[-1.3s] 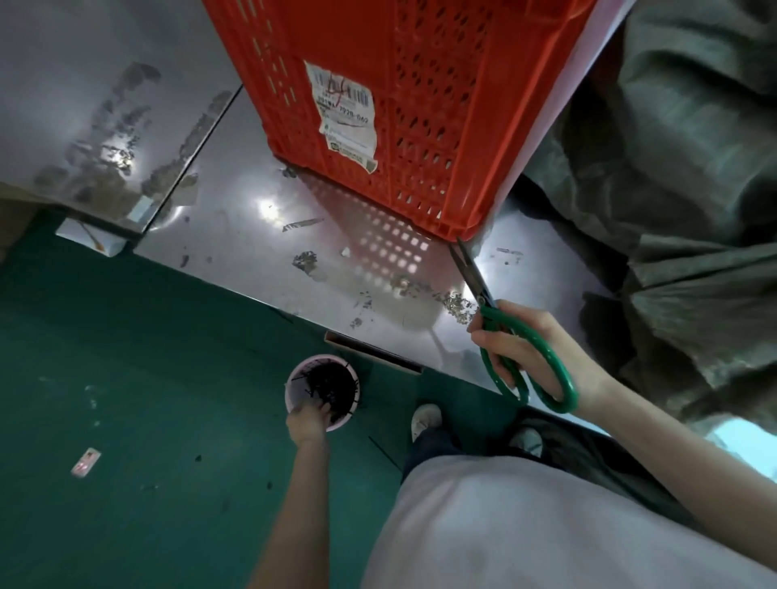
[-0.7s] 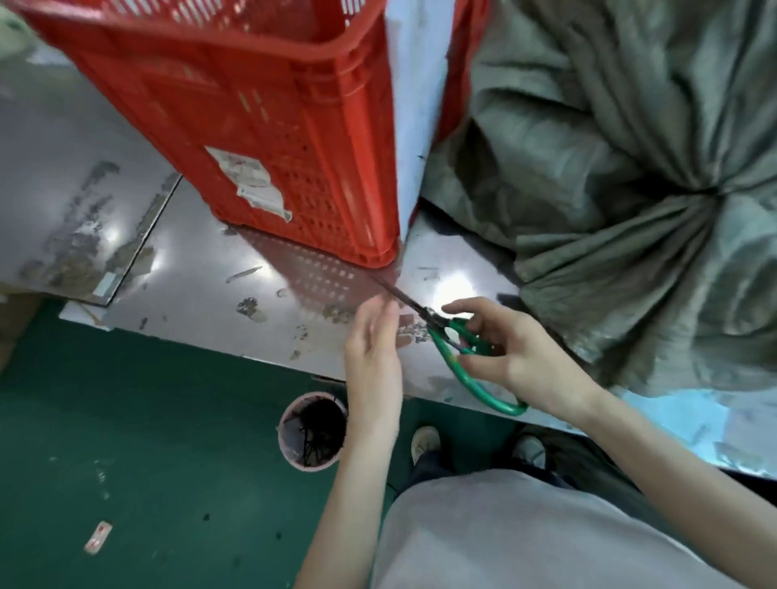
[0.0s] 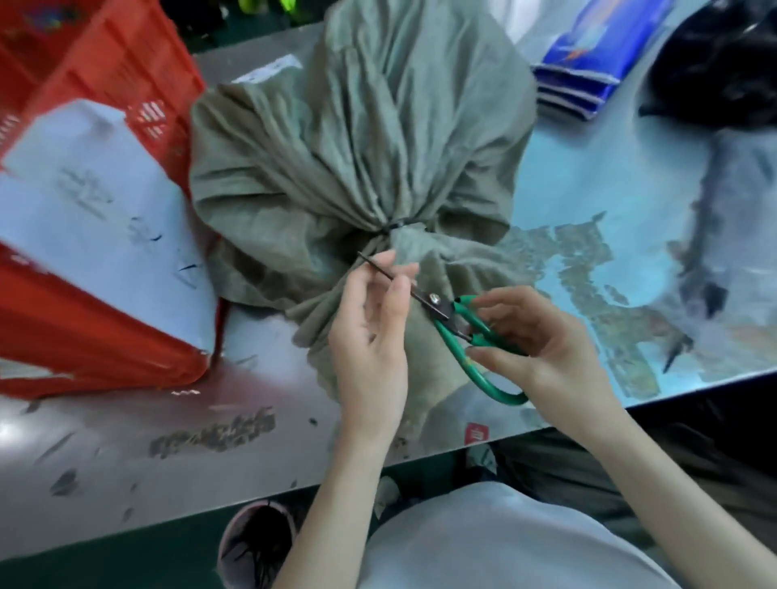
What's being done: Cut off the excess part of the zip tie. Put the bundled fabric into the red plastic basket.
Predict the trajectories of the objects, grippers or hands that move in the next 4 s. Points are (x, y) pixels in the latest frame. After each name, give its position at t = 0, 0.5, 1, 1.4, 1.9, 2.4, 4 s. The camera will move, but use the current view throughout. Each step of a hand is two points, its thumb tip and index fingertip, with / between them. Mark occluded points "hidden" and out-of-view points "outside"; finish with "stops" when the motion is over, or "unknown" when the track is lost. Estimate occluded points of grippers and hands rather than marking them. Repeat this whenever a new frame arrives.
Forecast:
green-handled scissors: (455, 322) (643, 246) (623, 252) (611, 244) (615, 242) (615, 242) hidden
tied gray-green fabric sack: (370, 188) (370, 188) (370, 188) (366, 193) (378, 196) (375, 201) (353, 169)
left hand: (398, 279)/(401, 258) (433, 295)/(414, 253) (414, 304)/(410, 255) (407, 300)/(385, 250) (381, 277)/(373, 242) (307, 235)/(238, 226) (343, 129)/(367, 142)
right hand: (461, 356)/(472, 312) (644, 278)/(653, 258) (634, 277)/(632, 263) (598, 273)/(595, 255) (509, 189)/(541, 147) (458, 146)/(509, 95) (307, 47)/(356, 66)

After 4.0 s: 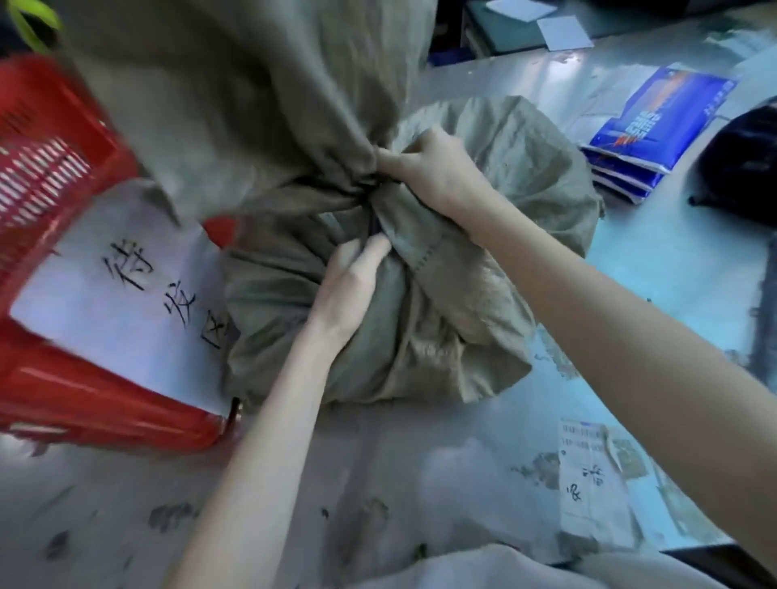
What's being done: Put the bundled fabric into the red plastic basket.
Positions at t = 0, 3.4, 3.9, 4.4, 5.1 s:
tied gray-green fabric sack: (388, 237) hidden hidden outside outside
red plastic basket: (91, 267) (91, 267) (91, 267) (91, 267) (69, 297)

